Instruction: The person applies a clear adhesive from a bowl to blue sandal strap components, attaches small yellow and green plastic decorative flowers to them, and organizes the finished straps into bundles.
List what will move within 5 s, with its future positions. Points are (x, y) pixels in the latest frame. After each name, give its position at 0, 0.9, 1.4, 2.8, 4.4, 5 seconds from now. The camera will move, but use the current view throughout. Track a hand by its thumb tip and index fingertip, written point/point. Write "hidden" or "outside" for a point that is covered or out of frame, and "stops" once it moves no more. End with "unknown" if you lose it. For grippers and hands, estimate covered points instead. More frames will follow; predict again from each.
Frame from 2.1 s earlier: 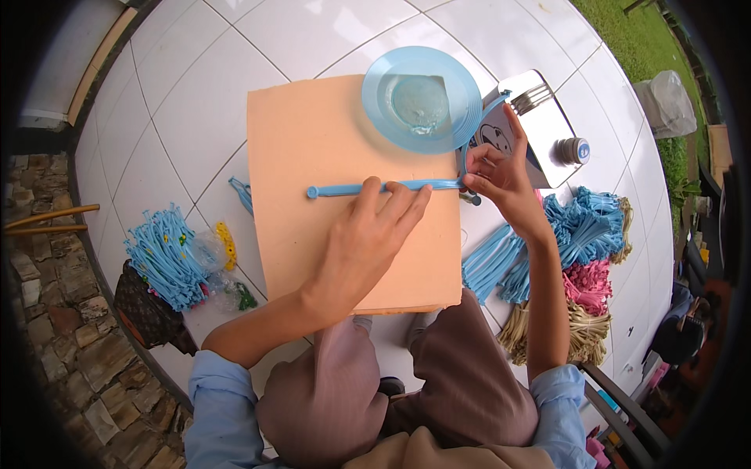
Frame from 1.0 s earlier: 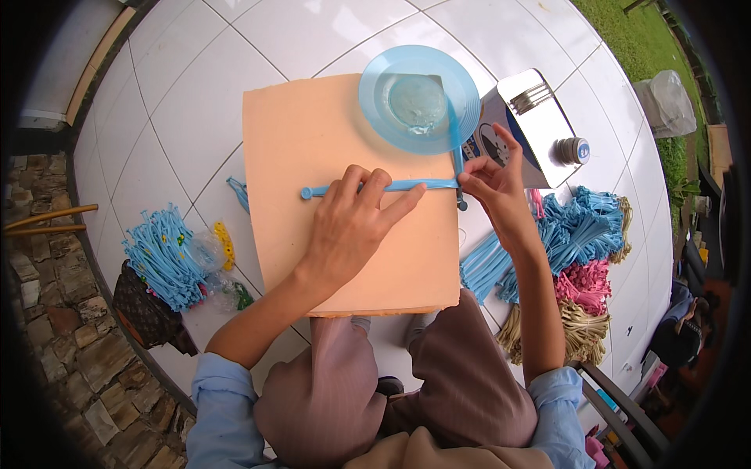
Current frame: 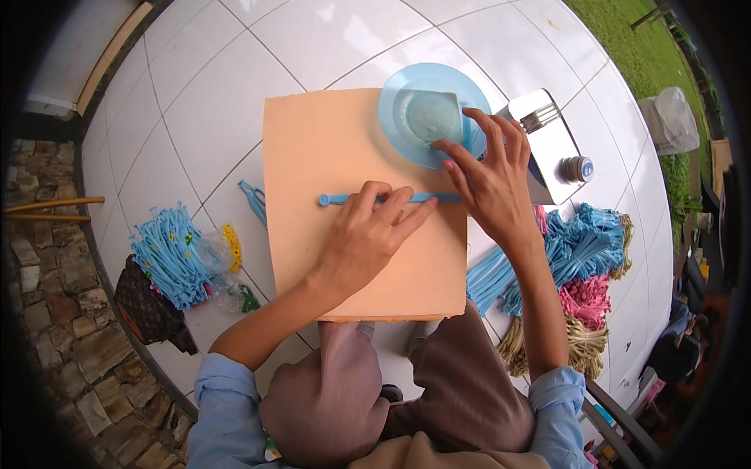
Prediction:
blue sandal strap: (444, 198) (448, 198) (453, 207) (234, 243) hidden hidden
left hand: (393, 217)/(429, 202) (388, 225)/(420, 201) (410, 211)/(425, 202) (207, 206)/(216, 210) (485, 264)/(491, 254) (499, 260)/(499, 253)
right hand: (452, 164)/(448, 144) (481, 204)/(480, 179) (472, 194)/(499, 178) (249, 238)/(259, 226) (500, 255)/(506, 250) (516, 266)/(538, 261)

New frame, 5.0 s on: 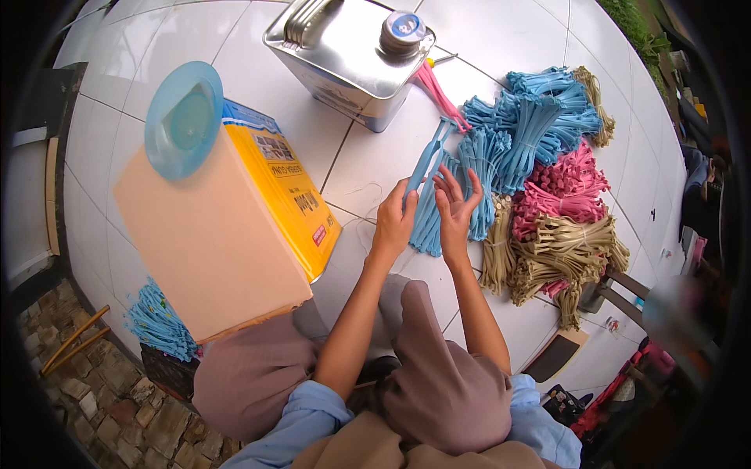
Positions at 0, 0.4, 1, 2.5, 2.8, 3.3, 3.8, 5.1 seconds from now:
blue sandal strap: (422, 168) (499, 194) hidden (526, 444) outside (355, 456) (198, 391) (241, 190)
left hand: (418, 192)/(418, 182) (453, 210)/(455, 202) unknown
right hand: (439, 190)/(470, 170) (503, 200)/(546, 165) unknown

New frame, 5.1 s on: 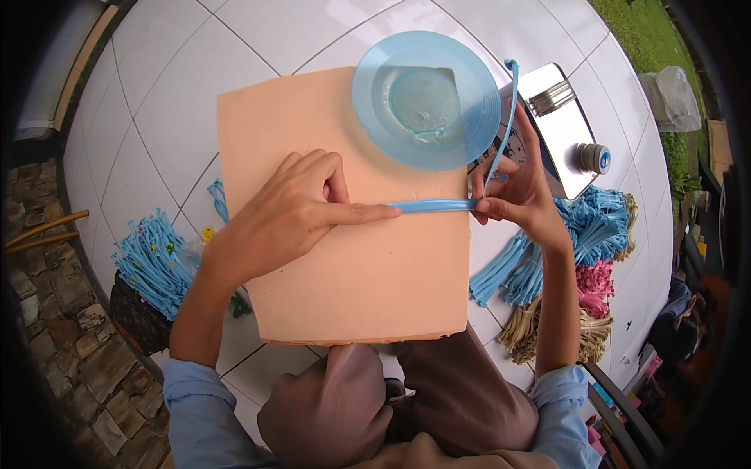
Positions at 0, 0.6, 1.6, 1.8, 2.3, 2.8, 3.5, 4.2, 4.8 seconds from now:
blue sandal strap: (452, 205) (449, 202) (453, 203) (451, 203) (453, 203) (445, 202) (451, 201) (449, 204) (574, 385)
left hand: (343, 221)/(388, 214) (355, 235)/(388, 211) (378, 225)/(427, 206) (379, 228)/(427, 208) (386, 229)/(428, 208) (385, 236)/(420, 206) (383, 226)/(411, 205) (382, 227)/(403, 207) (458, 347)/(499, 424)
right hand: (478, 205)/(511, 104) (471, 201)/(526, 110) (470, 200)/(527, 105) (469, 200)/(524, 105) (493, 179)/(549, 108) (461, 162)/(448, 137) (461, 231)/(450, 207) (469, 176)/(496, 152) (614, 396)/(688, 278)

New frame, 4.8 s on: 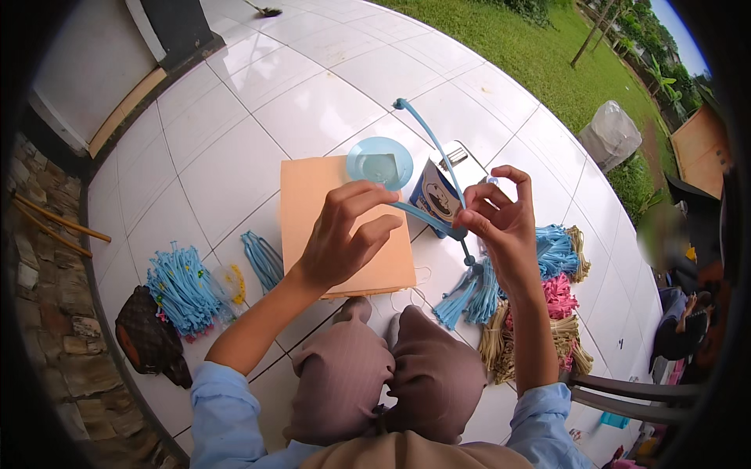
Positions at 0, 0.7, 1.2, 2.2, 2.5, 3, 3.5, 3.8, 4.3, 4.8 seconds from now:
blue sandal strap: (444, 224) (620, 245) (503, 296) (501, 238) (490, 230) (453, 223) (408, 210) (398, 210) stops
left hand: (390, 226)/(403, 223) (585, 257)/(558, 233) (505, 278)/(490, 291) (476, 192)/(484, 160) (443, 196)/(432, 164) (370, 183)/(355, 179) (333, 215)/(343, 210) (322, 220)/(349, 211) (350, 218)/(351, 212) (352, 222)/(381, 209)
right hand: (459, 212)/(489, 172) (626, 267)/(643, 195) (535, 275)/(535, 231) (480, 254)/(471, 208) (487, 236)/(524, 168) (466, 243)/(470, 179) (418, 214)/(430, 179) (408, 212)/(418, 183) (405, 214)/(423, 188) (408, 222)/(428, 199)

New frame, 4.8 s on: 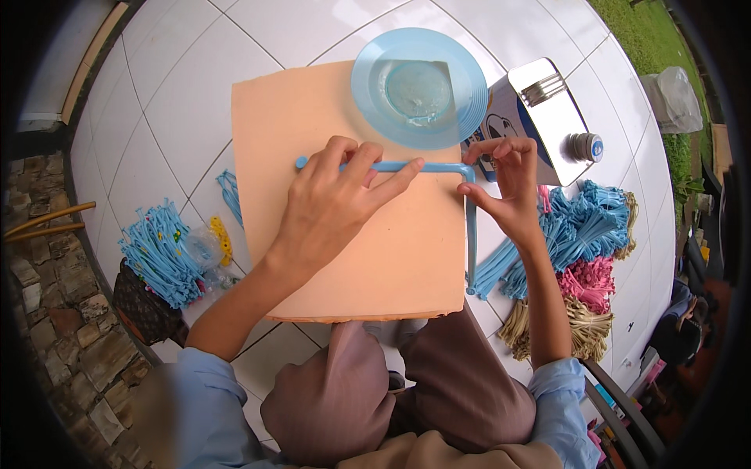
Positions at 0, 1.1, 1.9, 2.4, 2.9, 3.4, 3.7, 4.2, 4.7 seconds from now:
blue sandal strap: (449, 168) (446, 167) (445, 167) (444, 168) (448, 166) (443, 168) (473, 223) hidden (121, 228)
left hand: (361, 180)/(414, 163) (363, 185)/(412, 167) (366, 185)/(411, 169) (372, 191)/(405, 169) (375, 189)/(404, 165) (376, 179)/(391, 161) (418, 222)/(425, 216) outside/(375, 429) (159, 270)/(136, 214)
right hand: (456, 184)/(496, 151) (460, 199)/(487, 164) (470, 196)/(439, 119) (474, 200)/(443, 147) (476, 191)/(436, 170) (459, 194)/(488, 150) (482, 232)/(518, 196) unknown

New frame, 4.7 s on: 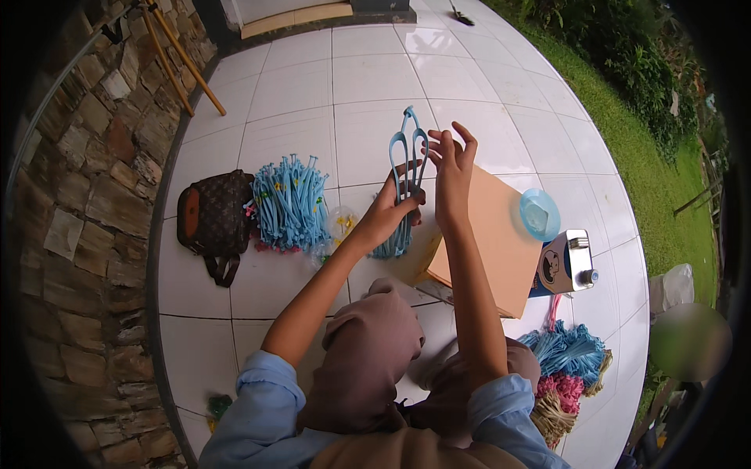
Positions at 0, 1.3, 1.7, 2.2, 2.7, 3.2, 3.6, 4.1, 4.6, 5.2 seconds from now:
blue sandal strap: hidden hidden hidden (510, 333) (513, 341) (529, 362) (534, 361) (593, 339) (609, 274) (596, 264)
small bunch of blue sandal straps: (514, 347) (514, 347) (514, 347) (501, 336) (501, 315) (511, 322) (504, 312) (558, 315) hidden hidden
left hand: (419, 201)/(415, 169) (610, 268)/(615, 264) (517, 335)/(521, 331) (501, 337)/(498, 334) (508, 313)/(501, 319) (515, 323)/(514, 328) (505, 323)/(502, 315) (578, 346)/(583, 336) (589, 292)/(592, 287) (571, 267)/(572, 273)
right hand: (442, 138)/(452, 130) (611, 293)/(623, 280) (514, 358)/(521, 354) (499, 342)/(515, 345) (524, 348)/(535, 353) (543, 358)/(532, 345) (538, 355)/(535, 355) (588, 340)/(609, 345) (576, 311)/(619, 308) (594, 310)/(600, 295)

